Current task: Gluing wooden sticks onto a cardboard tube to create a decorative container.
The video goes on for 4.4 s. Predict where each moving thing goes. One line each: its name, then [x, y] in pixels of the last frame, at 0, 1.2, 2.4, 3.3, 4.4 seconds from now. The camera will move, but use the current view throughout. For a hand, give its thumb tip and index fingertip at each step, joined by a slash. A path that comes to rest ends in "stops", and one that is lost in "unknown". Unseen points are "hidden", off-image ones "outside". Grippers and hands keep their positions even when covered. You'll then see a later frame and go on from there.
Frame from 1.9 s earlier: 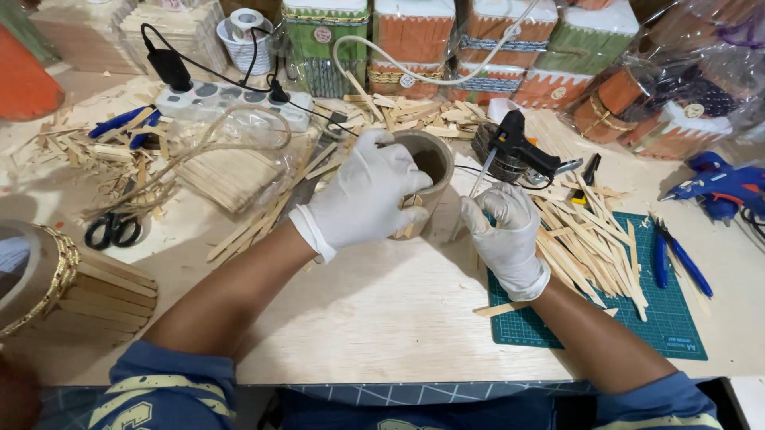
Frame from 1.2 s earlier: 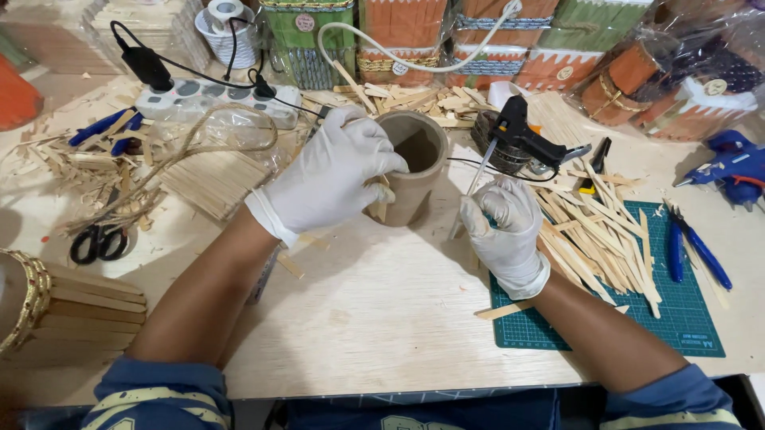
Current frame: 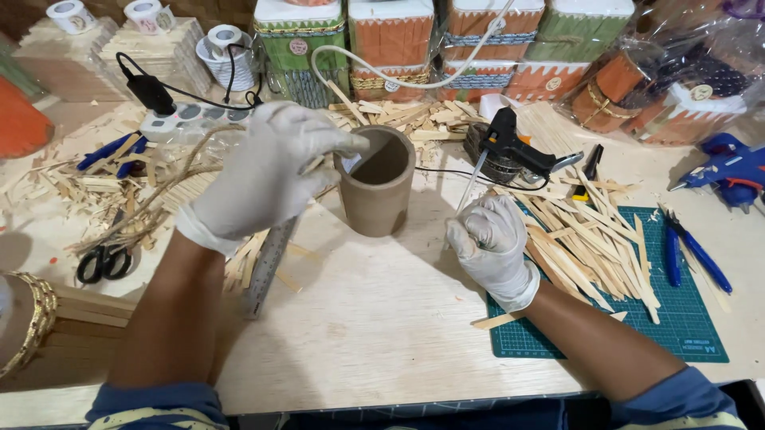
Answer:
cardboard tube with a few sticks glued on: [377, 182] [371, 183] [391, 200] [394, 194] [403, 190]
left hand: [338, 178]/[364, 146] [343, 199]/[347, 185] [329, 164]/[347, 152] [378, 248]/[356, 179] [400, 196]/[407, 190]
right hand: [452, 216]/[464, 239] [448, 228]/[464, 247] [457, 262]/[454, 229] [415, 214]/[412, 190] [608, 311]/[608, 295]

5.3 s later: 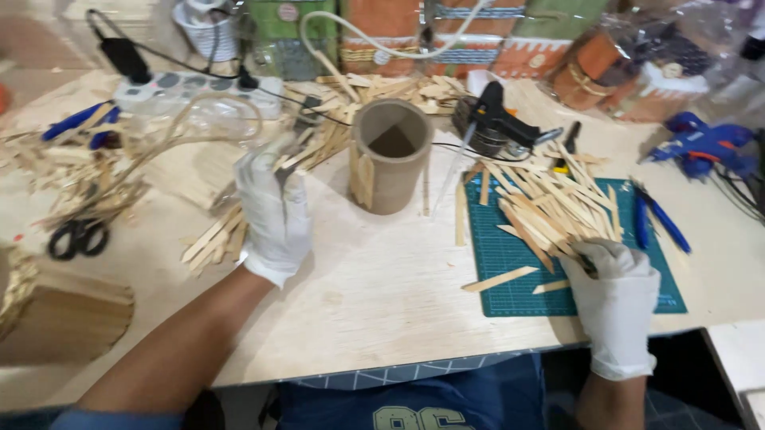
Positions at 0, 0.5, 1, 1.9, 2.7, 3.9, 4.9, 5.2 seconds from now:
cardboard tube with a few sticks glued on: [390, 156] [390, 156] [390, 156] [390, 156] [399, 156] [392, 142] stops
pointed wooden stick: hidden hidden hidden [541, 216] [514, 200] [423, 176] [408, 175] [407, 174]
left hand: [293, 180]/[288, 141] [302, 172]/[303, 149] [302, 173]/[305, 155] [302, 177]/[306, 154] [387, 192]/[400, 144] [399, 197]/[388, 135] [401, 163]/[387, 139] [400, 160]/[386, 137]
right hand: [565, 257]/[576, 247] [564, 250]/[570, 238] [562, 240]/[565, 236] [545, 235]/[549, 229] [538, 209]/[529, 201] [410, 188]/[420, 176] [405, 187]/[414, 178] [406, 184]/[413, 174]

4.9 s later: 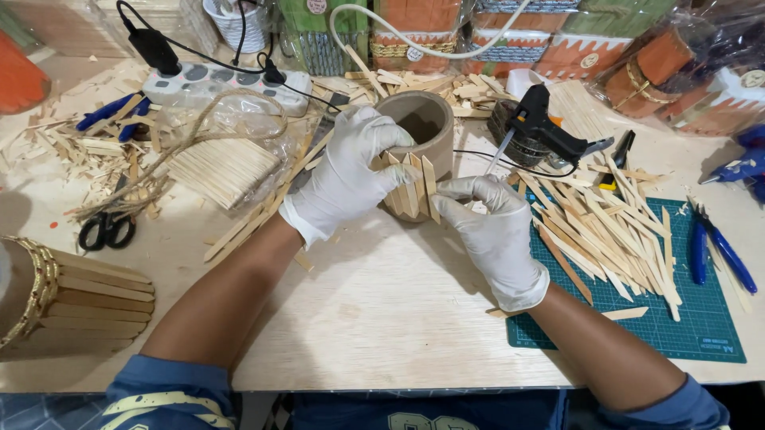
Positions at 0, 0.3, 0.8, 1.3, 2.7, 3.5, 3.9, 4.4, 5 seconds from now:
pointed wooden stick: [430, 189] [429, 187] [470, 175] [454, 178] [429, 189] [426, 193] stops
left hand: [424, 178]/[410, 151] [423, 175]/[409, 149] [420, 173]/[405, 147] [420, 178]/[407, 153] [433, 191]/[418, 158] [424, 183]/[414, 166] [426, 182]/[414, 167] [423, 190]/[418, 169] [430, 188]/[414, 173]
right hand: [427, 201]/[437, 192] [428, 198]/[436, 187] [464, 189]/[463, 193] [456, 191]/[451, 189] [426, 199]/[438, 185] [429, 200]/[437, 189] [427, 203]/[439, 193] [429, 203]/[441, 195] [430, 206]/[445, 200]

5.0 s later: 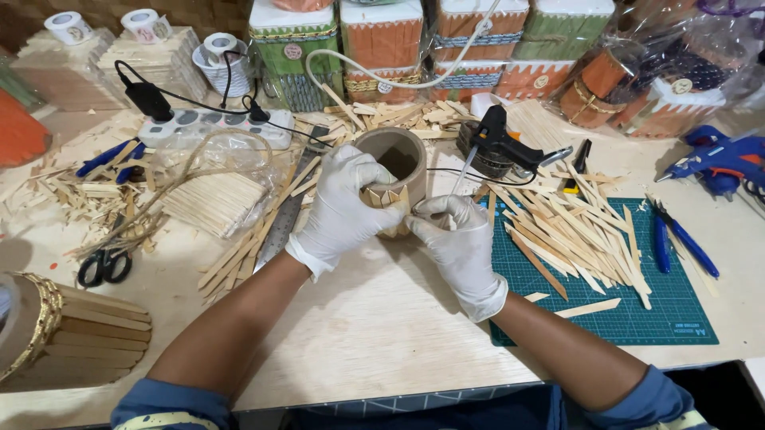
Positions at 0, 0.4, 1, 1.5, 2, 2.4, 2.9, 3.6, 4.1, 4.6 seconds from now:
cardboard tube with a few sticks glued on: [392, 180] [395, 184] [399, 185] [402, 184] [401, 184] [384, 176] [379, 169] [382, 160] stops
pointed wooden stick: [403, 210] [404, 213] [407, 212] [408, 213] [410, 214] [395, 198] [409, 192] [384, 227] [404, 219] [400, 226]
left hand: [403, 202]/[387, 189] [406, 202]/[390, 191] [404, 211]/[395, 193] [412, 214]/[400, 193] [410, 215]/[402, 191] [390, 194]/[374, 171] [389, 193]/[377, 164] [332, 177]/[359, 215] [379, 239]/[382, 255] [382, 246]/[383, 263]
right hand: [407, 220]/[420, 213] [410, 222]/[419, 217] [402, 226]/[417, 221] [413, 199]/[419, 188] [410, 203]/[415, 199] [400, 221]/[414, 211] [407, 209]/[414, 209] [410, 230]/[418, 224] [490, 166]/[490, 148] [493, 170]/[515, 126]

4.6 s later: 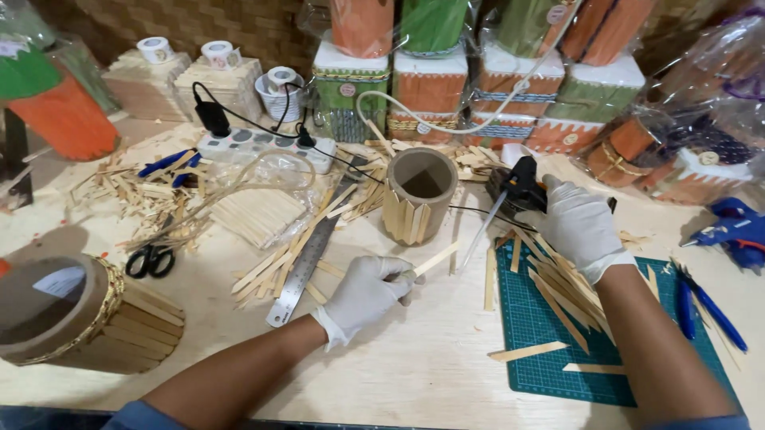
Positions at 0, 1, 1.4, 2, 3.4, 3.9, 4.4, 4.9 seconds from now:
black hot glue gun: [525, 183] [501, 250] [493, 254] [488, 258] [490, 266] [486, 277] [492, 270] [487, 264]
left hand: [414, 278]/[413, 294] [413, 276]/[421, 293] [421, 280]/[428, 289] [424, 278]/[430, 288] [419, 275]/[427, 283] [418, 276]/[425, 282] [420, 282]/[426, 289] [417, 291]/[416, 309]
right hand: [524, 218]/[547, 179] [513, 270]/[521, 279] [492, 274]/[508, 283] [492, 274]/[496, 262] [488, 290]/[492, 271] [479, 283]/[478, 266] [491, 292]/[489, 270] [487, 287]/[497, 266]

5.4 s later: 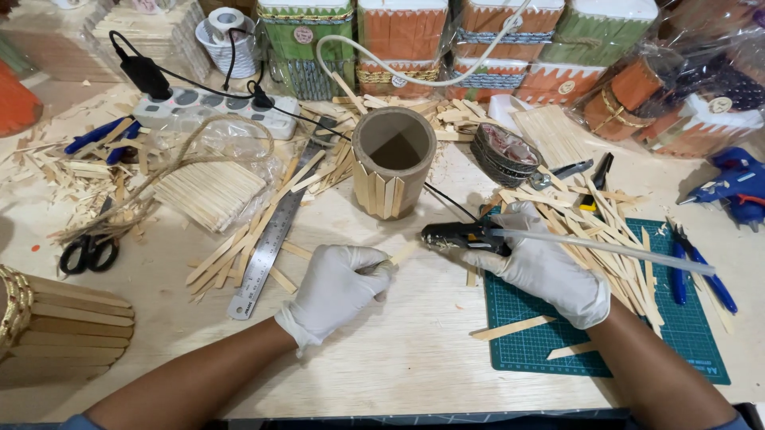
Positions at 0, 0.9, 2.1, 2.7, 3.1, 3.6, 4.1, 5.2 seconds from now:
cardboard tube with a few sticks glued on: [392, 164] [392, 164] [392, 164] [404, 165] [410, 190] stops
pointed wooden stick: [405, 251] [405, 236] [414, 261] [460, 203] [444, 200] [433, 194] [430, 193] [426, 202]
black hot glue gun: [466, 236] [536, 127] [518, 143] stops
left hand: [387, 274]/[388, 290] [385, 268]/[392, 277] [397, 259]/[408, 289] [387, 194]/[394, 166] [406, 213]/[405, 176] [414, 195]/[411, 167] [419, 191]/[411, 167] [425, 194]/[409, 175]
right hand: [457, 256]/[481, 243] [537, 151]/[538, 136] [445, 243]/[442, 237] [453, 235]/[460, 223] [443, 235]/[452, 218] [435, 230]/[443, 216] [435, 231]/[443, 220] [432, 235]/[440, 227]

